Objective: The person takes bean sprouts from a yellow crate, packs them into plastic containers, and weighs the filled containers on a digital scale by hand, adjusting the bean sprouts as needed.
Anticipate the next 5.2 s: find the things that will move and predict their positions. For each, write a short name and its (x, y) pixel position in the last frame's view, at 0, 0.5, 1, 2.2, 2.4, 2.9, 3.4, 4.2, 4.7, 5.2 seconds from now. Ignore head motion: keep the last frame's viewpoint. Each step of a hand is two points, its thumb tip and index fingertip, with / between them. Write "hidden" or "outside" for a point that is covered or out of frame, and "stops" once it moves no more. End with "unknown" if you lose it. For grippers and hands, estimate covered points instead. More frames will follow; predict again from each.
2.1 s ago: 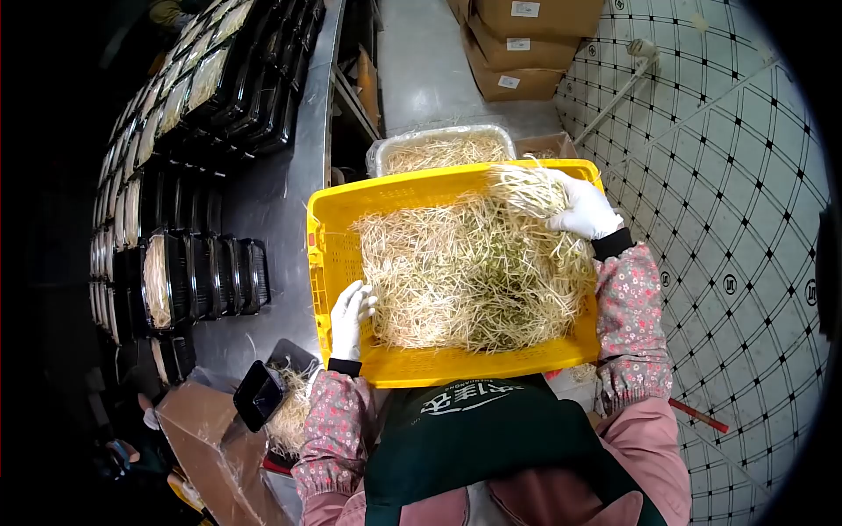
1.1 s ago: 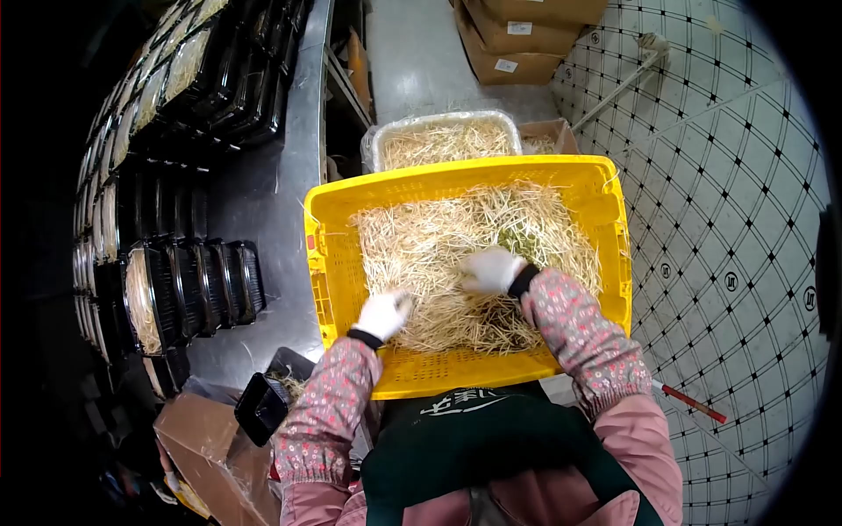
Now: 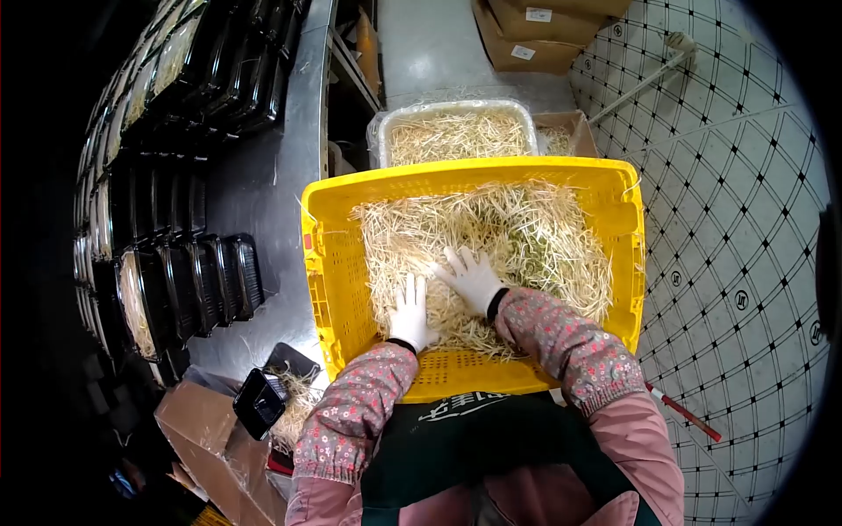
black plastic tray: (258, 404) (258, 404) (258, 404) (258, 404) (258, 404) (258, 404) (258, 401) (266, 387) (259, 438) (291, 506)
bunch of bean sprouts: hidden hidden hidden hidden hidden hidden (424, 302) (416, 290) (314, 394) (289, 520)
left hand: (439, 334)/(417, 278) (400, 335)/(405, 310) (432, 290)/(409, 227) (434, 274)/(422, 264) (418, 290)/(408, 278) (393, 307)/(385, 276) (248, 407)/(236, 397) (260, 418)/(266, 420) (247, 473)/(235, 480) (294, 519)/(280, 517)
right hand: (463, 301)/(437, 264) (456, 238)/(456, 217) (465, 265)/(437, 219) (476, 244)/(472, 241) (500, 201)/(502, 200) (447, 238)/(439, 206) (436, 333)/(414, 277) (439, 310)/(432, 259) (350, 402)/(305, 356) (291, 514)/(276, 514)

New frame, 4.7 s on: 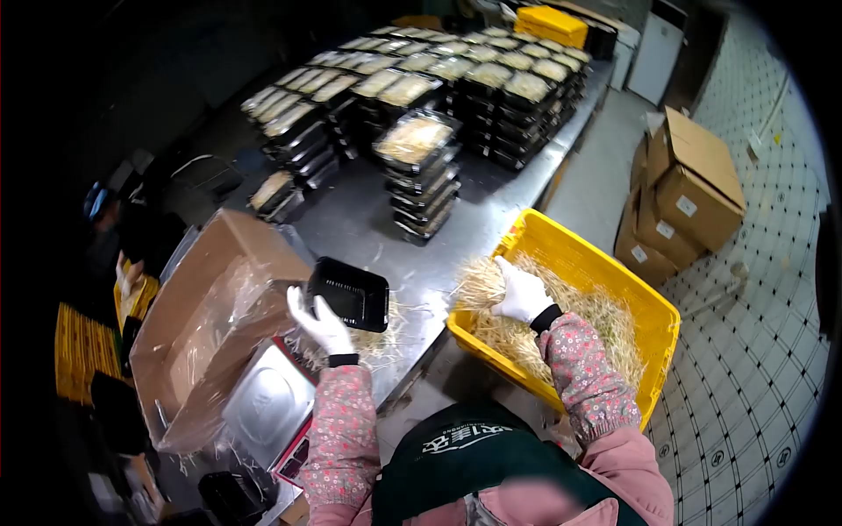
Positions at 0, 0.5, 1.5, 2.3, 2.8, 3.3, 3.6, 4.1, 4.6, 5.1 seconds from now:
black plastic tray: (349, 295) (272, 377) (252, 391) (248, 393) (251, 389) (255, 388) (249, 391) (252, 390) (252, 390) (269, 385)
clear plastic lid: hidden hidden hidden hidden hidden hidden hidden (200, 322) (220, 379) (261, 387)
bunch of bean sprouts: (480, 284) (271, 375) (258, 382) (249, 388) (252, 389) (258, 386) (253, 387) (255, 388) (255, 388) (271, 386)
left hand: (317, 297)/(294, 290) (271, 382)/(253, 369) (263, 393)/(242, 378) (250, 397)/(216, 383) (274, 379)/(255, 368) (271, 378)/(246, 367) (263, 379)/(235, 370) (185, 450)/(197, 428) (231, 414)/(210, 396) (243, 400)/(239, 396)
right hand: (495, 308)/(502, 259) (278, 374)/(262, 360) (275, 365)/(276, 360) (265, 348)/(252, 322) (241, 393)/(237, 364) (257, 310)/(258, 300) (254, 310)/(255, 304) (194, 296)/(193, 293) (246, 355)/(220, 330) (261, 351)/(259, 343)

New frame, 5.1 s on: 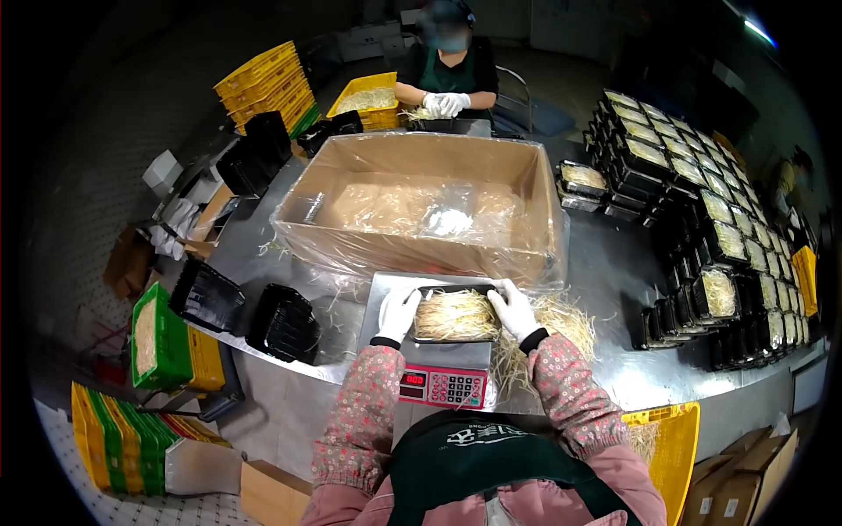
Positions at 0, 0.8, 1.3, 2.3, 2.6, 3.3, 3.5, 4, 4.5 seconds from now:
black plastic tray: (455, 314) (459, 321) (579, 369) (675, 374) (671, 372) (662, 369) stops
black plastic tray: hidden hidden hidden hidden hidden (550, 311) (611, 362) (598, 342) (598, 342)
clear plastic lid: (455, 313) (464, 320) (585, 370) (677, 373) (673, 372) (665, 369) stops
bunch of bean sprouts: (455, 316) (458, 321) (578, 368) (676, 374) (672, 372) (664, 368) stops
left hand: (416, 295)/(415, 287) (420, 342)/(420, 334) (532, 340)/(533, 321) unknown
right hand: (491, 293)/(493, 284) (493, 341)/(506, 337) (598, 369)/(601, 357) unknown

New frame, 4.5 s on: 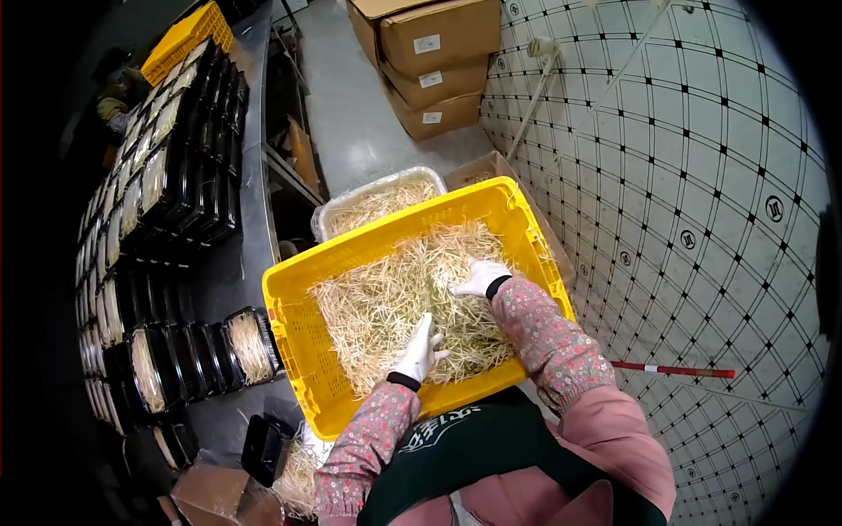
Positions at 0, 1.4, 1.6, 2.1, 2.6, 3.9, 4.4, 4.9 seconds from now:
left hand: (427, 314)/(427, 317) (390, 379)/(390, 355) (367, 351)/(366, 335) (362, 347)/(360, 337) (404, 398)/(373, 350) (384, 334)/(357, 308) (380, 359)/(358, 326) (362, 372)/(351, 351)
right hand: (456, 292)/(474, 260) (433, 366)/(408, 345) (412, 336)/(399, 325) (397, 318)/(388, 314) (426, 366)/(391, 326) (409, 311)/(392, 288) (386, 313)/(375, 288) (383, 368)/(367, 316)

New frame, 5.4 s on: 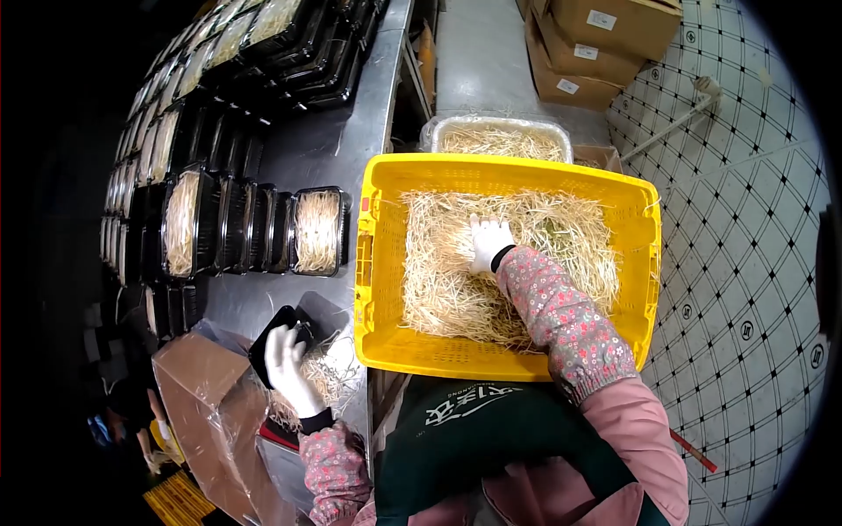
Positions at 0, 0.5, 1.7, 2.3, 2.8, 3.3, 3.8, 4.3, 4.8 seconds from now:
black plastic tray: (280, 345) (286, 338) (282, 476) (278, 482) (274, 489) (271, 502) (272, 489) (268, 498) (265, 484)
bunch of bean sprouts: (460, 247) (456, 259) (278, 500) (273, 488) (270, 490) (270, 501) (271, 483) (269, 500) hidden
left hand: (290, 347)/(277, 332) (264, 371)/(269, 375) (282, 494)/(260, 500) (281, 486)/(264, 483) (280, 489)/(262, 487) (276, 517)/(260, 513) (276, 479)/(259, 476) (289, 503)/(264, 510) (281, 480)/(258, 478)
right hand: (473, 268)/(474, 214) (477, 272)/(474, 228) (289, 483)/(273, 483) (276, 464)/(267, 459) (242, 459)/(241, 451) (268, 449)/(225, 436) (246, 466)/(245, 459) (262, 480)/(254, 475) (274, 483)/(271, 474)

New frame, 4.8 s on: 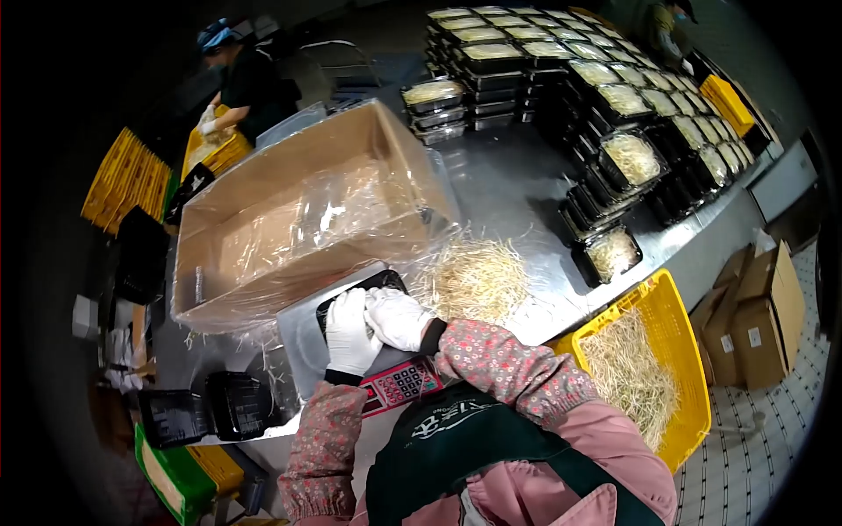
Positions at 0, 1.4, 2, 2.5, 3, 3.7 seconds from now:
left hand: (381, 323)/(363, 292) (350, 333)/(326, 304) (369, 319)/(354, 289) (388, 321)/(369, 288) (334, 358)/(302, 334) (232, 344)/(261, 318)
right hand: (367, 316)/(369, 306) (375, 308)/(360, 271) (449, 269)/(451, 254) (356, 311)/(358, 274) (366, 235)/(371, 217) (335, 267)/(310, 256)

